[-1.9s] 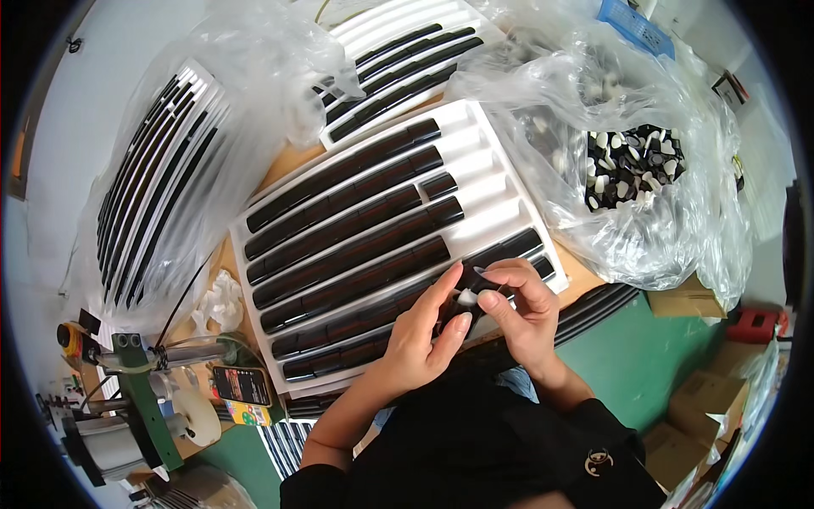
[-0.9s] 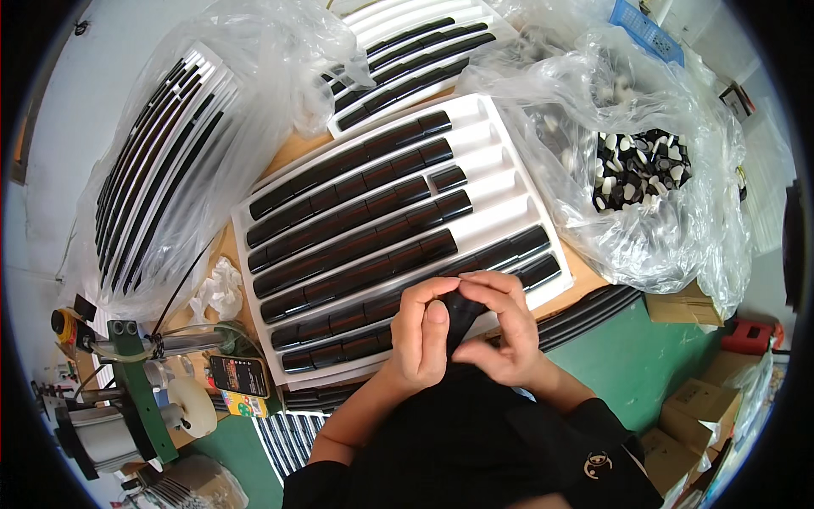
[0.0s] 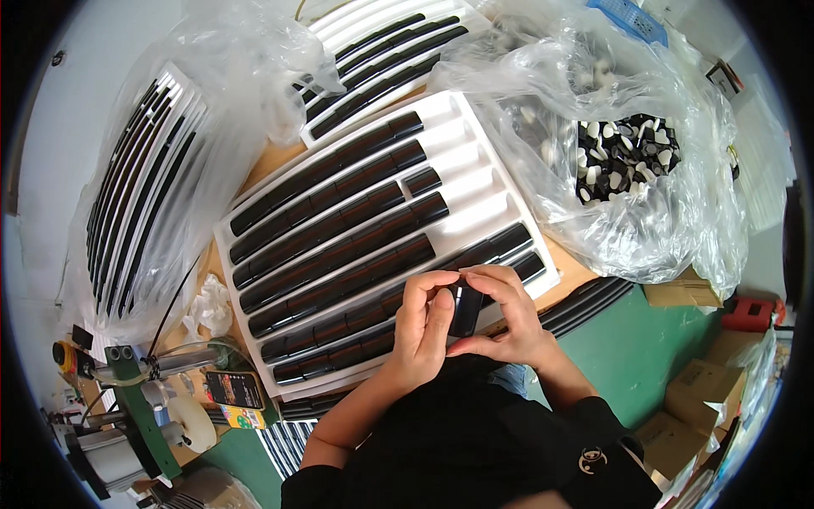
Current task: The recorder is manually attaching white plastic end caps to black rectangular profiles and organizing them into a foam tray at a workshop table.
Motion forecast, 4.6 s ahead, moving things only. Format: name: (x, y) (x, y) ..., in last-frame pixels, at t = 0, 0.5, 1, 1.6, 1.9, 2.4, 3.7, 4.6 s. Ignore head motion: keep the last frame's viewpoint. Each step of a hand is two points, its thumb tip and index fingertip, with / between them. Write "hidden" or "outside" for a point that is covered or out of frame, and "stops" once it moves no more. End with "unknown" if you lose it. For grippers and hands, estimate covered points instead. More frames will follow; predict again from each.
glossy black cap: (464, 312) (491, 217) stops
glossy black cap: (418, 249) (420, 239) (417, 248) (444, 296) (471, 304) (451, 308) (447, 270) (450, 238)
white-tipped black brush insert: (471, 290) (505, 208) hidden hidden hidden hidden hidden hidden
white-tipped black brush insert: hidden hidden hidden (586, 152) (595, 177) (471, 297) (463, 249) hidden
left hand: (446, 295)/(454, 276) (415, 252)/(436, 231) (422, 264)/(426, 254) (456, 306)/(451, 279) (474, 307)/(484, 275) (465, 322)/(449, 266) (444, 299)/(408, 233) (388, 280)/(394, 261)
right hand: (452, 351)/(470, 278) (477, 228)/(516, 198) (596, 160)/(599, 152) (592, 166)/(591, 144) (591, 191)/(593, 175) (480, 305)/(472, 290) (448, 298)/(475, 244) (585, 140)/(590, 120)

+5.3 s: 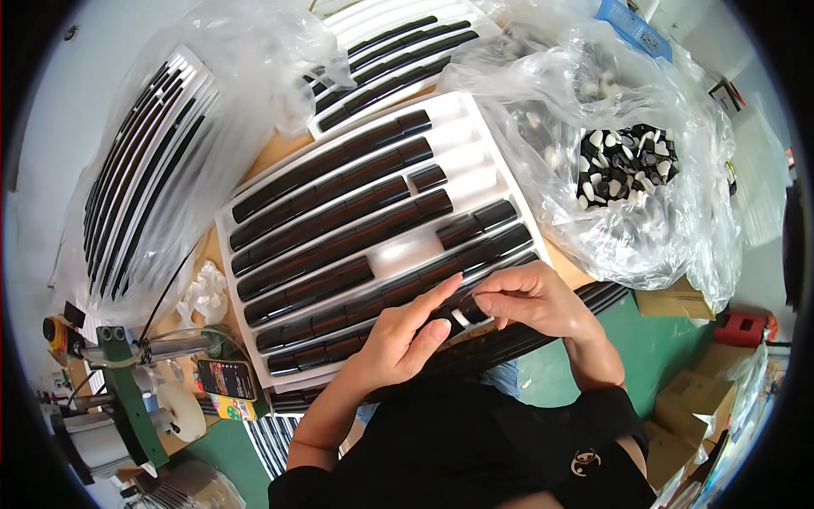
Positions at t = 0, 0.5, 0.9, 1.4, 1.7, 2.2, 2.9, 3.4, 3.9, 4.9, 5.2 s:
glossy black cap: (443, 323) (445, 321) (440, 316) (434, 317) (430, 280) (410, 249) stops
glossy black cap: (356, 271) (356, 271) (356, 271) (356, 271) (356, 271) (348, 262) (404, 273) (423, 285) (432, 299) (434, 308) (421, 310)
white-tipped black brush insert: (469, 312) (459, 309) (453, 301) (444, 296) (435, 261) hidden hidden hidden hidden hidden hidden
white-tipped black brush insert: hidden hidden hidden hidden hidden hidden (555, 203) (470, 254) (449, 286) (449, 294) (432, 291)
left hand: (446, 323)/(451, 273) (442, 321)/(451, 281) (435, 318)/(445, 281) (415, 298)/(434, 279) (424, 259)/(431, 252) (365, 278)/(365, 265) (385, 269)/(386, 245) (420, 294)/(418, 269) (444, 320)/(437, 259) (446, 328)/(440, 271) (430, 322)/(428, 272)
right hand: (482, 299)/(472, 301) (458, 305)/(453, 311) (450, 308)/(440, 307) (430, 341)/(452, 290) (422, 299)/(431, 252) (478, 221)/(490, 198) (559, 206)/(559, 185) (473, 273)/(482, 257) (463, 303)/(459, 288) (458, 305)/(453, 292) (436, 333)/(437, 285)

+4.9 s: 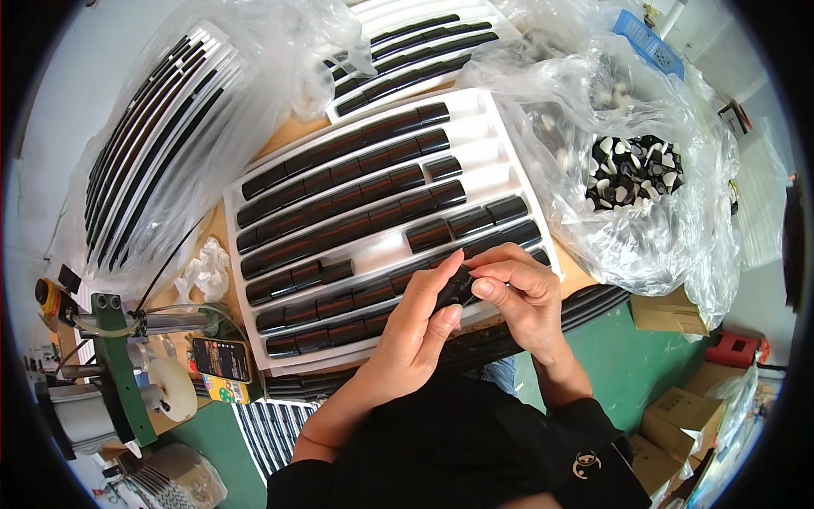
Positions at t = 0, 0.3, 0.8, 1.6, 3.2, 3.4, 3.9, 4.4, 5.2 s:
glossy black cap: (452, 290) (439, 291) (441, 305) (385, 257) (399, 246) stops
glossy black cap: (336, 271) (336, 271) (336, 271) hidden (417, 291) (419, 291) (423, 310) (425, 299) (429, 290)
white-tipped black brush insert: (466, 279) (449, 274) (449, 278) (397, 244) hidden hidden hidden hidden hidden
white-tipped black brush insert: hidden hidden hidden hidden (603, 166) (505, 257) (449, 300) (451, 286) (452, 276)
left hand: (461, 312)/(458, 255) (446, 304)/(445, 255) (422, 286)/(434, 255) (349, 263)/(350, 252) (412, 301)/(410, 273) (420, 300)/(421, 275) (433, 316)/(431, 293) (431, 307)/(427, 278) (440, 304)/(433, 258)
right hand: (474, 290)/(469, 276) (450, 316)/(455, 268) (430, 343)/(464, 272) (377, 272)/(395, 238) (613, 167)/(609, 165) (520, 251)/(510, 242) (456, 296)/(447, 271) (467, 300)/(453, 267) (458, 296)/(449, 262)

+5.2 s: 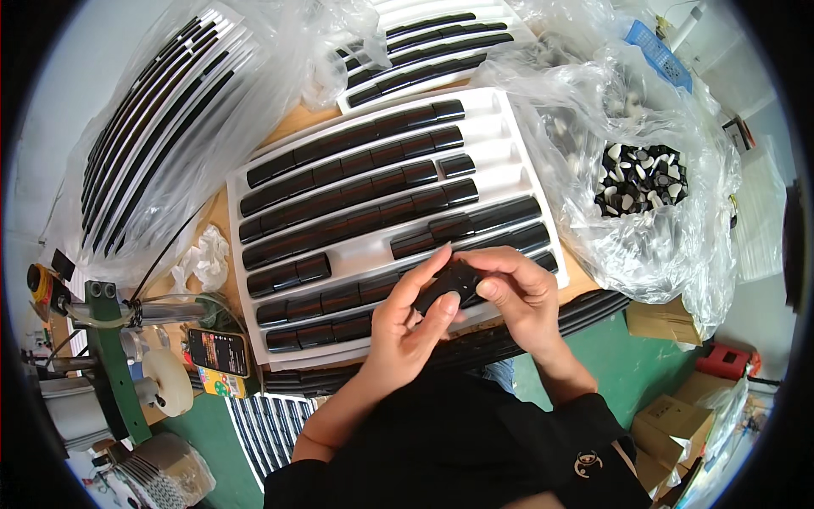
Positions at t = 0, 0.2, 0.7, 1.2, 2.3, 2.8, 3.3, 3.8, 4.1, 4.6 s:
glossy black cap: (443, 289) (451, 292) (415, 324) (386, 283) (367, 253) stops
glossy black cap: (314, 267) (314, 267) (314, 267) (314, 267) hidden (300, 267) (418, 307) (428, 307) (425, 314) (436, 321)
white-tipped black brush insert: (466, 275) (465, 273) (424, 302) (398, 268) hidden hidden hidden hidden hidden hidden
white-tipped black brush insert: hidden hidden hidden hidden hidden (657, 197) (459, 276) (438, 291) (431, 300) (446, 303)
left hand: (453, 303)/(446, 256) (458, 303)/(454, 250) (369, 297)/(413, 284) (375, 242)/(375, 236) (326, 267)/(332, 255) (312, 280)/(307, 268) (429, 314)/(430, 267) (425, 306)/(426, 262) (417, 308)/(425, 275) (418, 307)/(431, 278)
right hand: (471, 295)/(464, 261) (456, 328)/(475, 253) (417, 340)/(433, 289) (406, 295)/(401, 268) (552, 193)/(553, 181) (650, 194)/(657, 191) (489, 273)/(480, 245) (449, 301)/(439, 277) (438, 316)/(434, 291) (429, 363)/(450, 289)

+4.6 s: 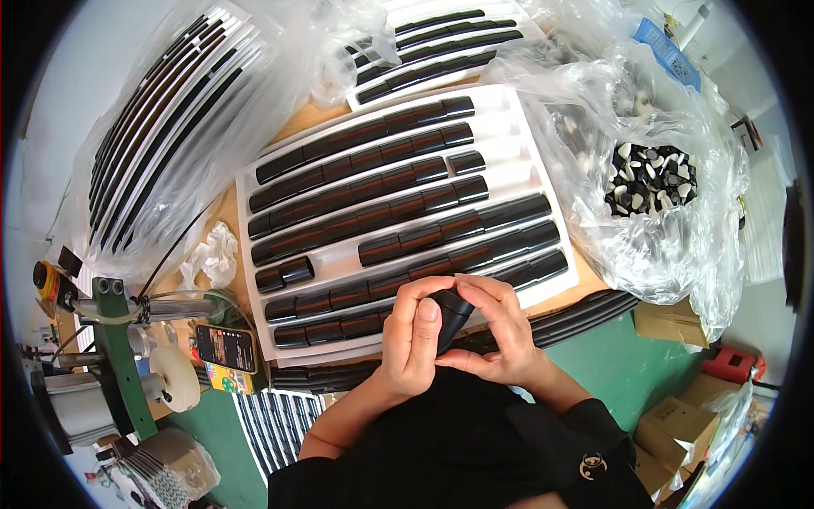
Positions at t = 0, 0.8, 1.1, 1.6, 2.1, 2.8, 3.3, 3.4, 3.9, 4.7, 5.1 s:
glossy black cap: (448, 319) (327, 266) (333, 265) (339, 261) stops
glossy black cap: (295, 271) hidden hidden (300, 264) (383, 304) (432, 324) (448, 329) (448, 328) (442, 323) (429, 325) (320, 295)
white-tipped black brush insert: (458, 302) (336, 255) (349, 259) hidden hidden hidden hidden hidden hidden hidden hidden
white-tipped black brush insert: hidden hidden hidden (674, 190) (462, 261) (445, 308) (458, 312) (458, 311) (452, 307) (431, 302) (327, 280)
left hand: (430, 305)/(443, 276) (331, 278)/(330, 240) (337, 272)/(327, 253) (310, 273)/(311, 261) (394, 316)/(372, 268) (425, 325)/(432, 273) (439, 324)/(450, 283) (438, 322)/(449, 281) (434, 315)/(444, 276) (396, 294)/(426, 288) (334, 307)/(316, 264)
right hand: (438, 361)/(462, 287) (627, 188)/(639, 179) (640, 193)/(649, 188) (665, 190)/(664, 189) (488, 263)/(482, 232) (454, 314)/(443, 292) (473, 316)/(461, 295) (472, 315)/(460, 295) (465, 313)/(454, 293) (424, 363)/(444, 293) (591, 183)/(600, 162)

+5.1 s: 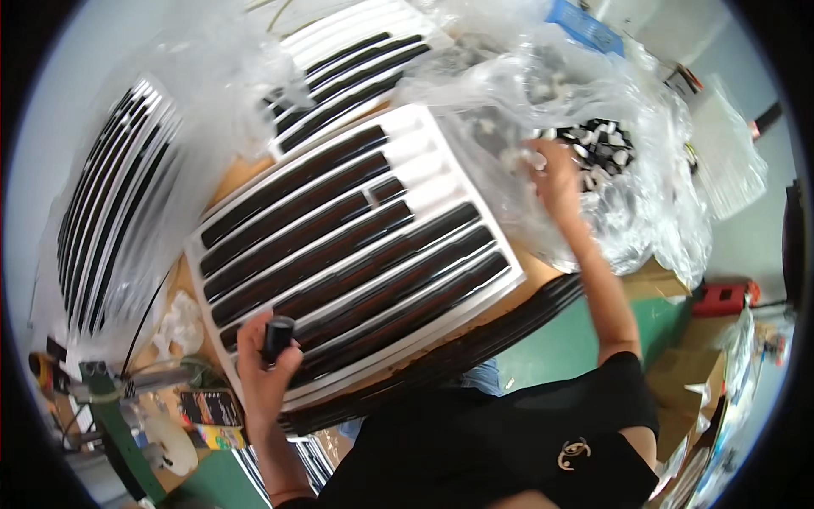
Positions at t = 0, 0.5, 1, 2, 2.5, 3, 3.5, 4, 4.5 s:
glossy black cap: (277, 340) (256, 326) (264, 319) stops
glossy black cap: (229, 338) (233, 333) (237, 329) (334, 313) (361, 333) (374, 340) (365, 346) (369, 345) (239, 334)
white-tipped black brush insert: hidden hidden (585, 179) (388, 307) (394, 311) (394, 321) (385, 328) (377, 322) (247, 322)
left hand: (294, 349)/(270, 312) (267, 335)/(251, 315) (254, 330)/(246, 314) (331, 314)/(327, 294) (383, 333)/(371, 316) (388, 343)/(385, 296) (376, 345)/(378, 305) (344, 339)/(368, 300) (239, 336)/(229, 313)
right hand: (525, 178)/(530, 156) (592, 135)/(592, 130) (603, 170)/(583, 160) (402, 324)/(407, 292) (406, 320)/(399, 286) (405, 330)/(396, 310) (397, 343)/(386, 319) (381, 364)/(389, 313) (558, 158)/(570, 140)

